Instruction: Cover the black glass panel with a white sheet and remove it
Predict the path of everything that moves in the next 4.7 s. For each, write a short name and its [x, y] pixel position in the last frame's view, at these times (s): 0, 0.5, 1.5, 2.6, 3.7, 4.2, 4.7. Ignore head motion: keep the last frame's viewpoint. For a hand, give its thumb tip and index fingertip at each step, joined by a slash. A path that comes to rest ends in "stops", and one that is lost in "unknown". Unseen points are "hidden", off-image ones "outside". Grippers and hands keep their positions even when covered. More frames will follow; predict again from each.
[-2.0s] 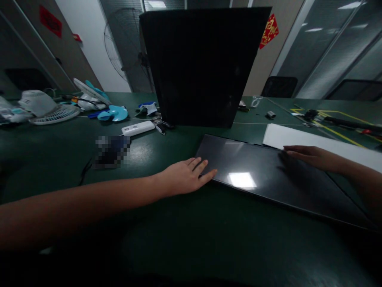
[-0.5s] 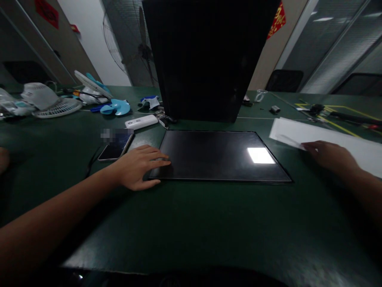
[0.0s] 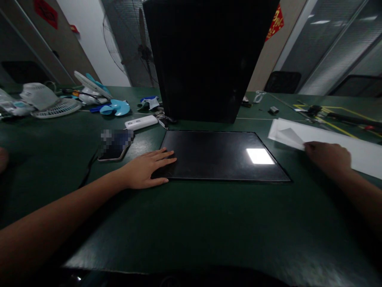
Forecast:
black glass panel: [215, 155] [215, 155] [178, 152] [216, 179] hidden hidden hidden
grayish-white sheet: [325, 137] [310, 134] [239, 150] [191, 154] stops
translucent white sheet: hidden hidden [328, 141] hidden [270, 154] [257, 154] [230, 156]
right hand: [305, 146]/[308, 146] [305, 140]/[310, 140] [282, 152]/[282, 150] unknown

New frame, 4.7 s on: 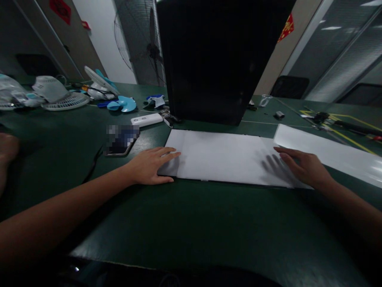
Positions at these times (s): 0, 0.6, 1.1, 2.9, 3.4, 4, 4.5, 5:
translucent white sheet: [233, 158] [222, 156] stops
glossy white sheet: [331, 150] [331, 150] [331, 150] [334, 151] [335, 151] [335, 150] [322, 145] [265, 155]
right hand: [280, 156]/[277, 151] [275, 160]/[270, 154] [278, 159]/[270, 153] [307, 159]/[310, 152] [300, 158]/[302, 152] [307, 160]/[306, 148] [325, 148]/[324, 135] [262, 173]/[251, 162]

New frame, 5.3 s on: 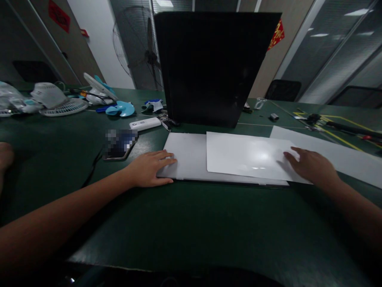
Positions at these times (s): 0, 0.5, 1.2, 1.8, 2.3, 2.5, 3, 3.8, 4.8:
glossy white sheet: [254, 156] [235, 156] [221, 157] [217, 158] [218, 158] [218, 158] [218, 158] [218, 158] hidden
thin matte white sheet: [331, 152] [331, 152] [331, 152] [331, 152] [328, 151] [326, 151] [288, 137] [251, 158] [220, 157]
right hand: [285, 154]/[292, 150] [273, 158]/[275, 157] [270, 159]/[274, 153] [272, 159]/[268, 149] [296, 156]/[305, 152] [298, 157]/[301, 156] [286, 157]/[281, 151] [291, 154]/[299, 156] [270, 159]/[271, 159]

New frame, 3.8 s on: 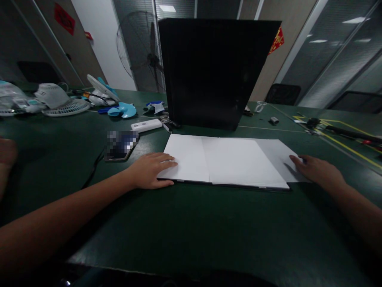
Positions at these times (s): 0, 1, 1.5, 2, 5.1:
thin matte white sheet: [251, 160] [220, 160] [219, 160] [220, 160] [297, 158]
left hand: [171, 182]/[178, 164] [169, 181]/[177, 165] [169, 179]/[176, 164] [170, 180]/[176, 166] [243, 147]/[257, 149]
right hand: [291, 157]/[299, 159] [270, 162]/[271, 161] [272, 162]/[271, 163] unknown

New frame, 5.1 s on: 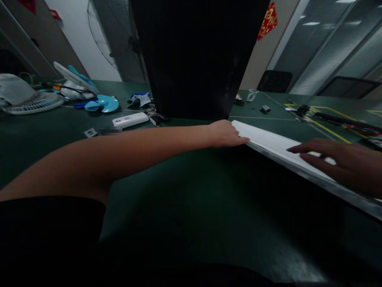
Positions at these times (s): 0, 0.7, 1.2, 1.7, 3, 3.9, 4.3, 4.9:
black glass panel: [304, 175] [278, 173] [212, 162] [209, 158] [157, 138] [150, 140] stops
grayish-white sheet: hidden [304, 134] [299, 136] hidden [223, 150] [205, 160] stops
glossy white sheet: hidden hidden hidden hidden [308, 133] [308, 141] [312, 143] [317, 146]
left hand: [232, 140]/[247, 141] [210, 160]/[239, 161] [153, 197]/[187, 181] [160, 192]/[176, 169] [159, 186]/[171, 165] [160, 172]/[164, 156] [161, 169]/[164, 156] [159, 169]/[164, 157]

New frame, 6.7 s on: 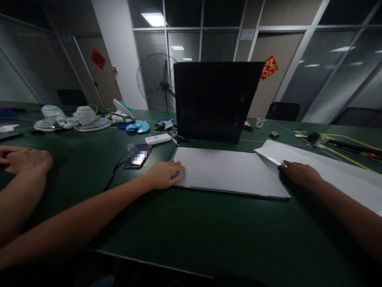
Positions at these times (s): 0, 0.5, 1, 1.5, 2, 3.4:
glossy white sheet: hidden [323, 168] [325, 169] [287, 176] [243, 177] [225, 174]
left hand: [182, 176]/[185, 168] [182, 176]/[185, 168] [181, 177]/[185, 168] [182, 176]/[185, 161] [185, 199]/[196, 188] [184, 175]/[179, 159]

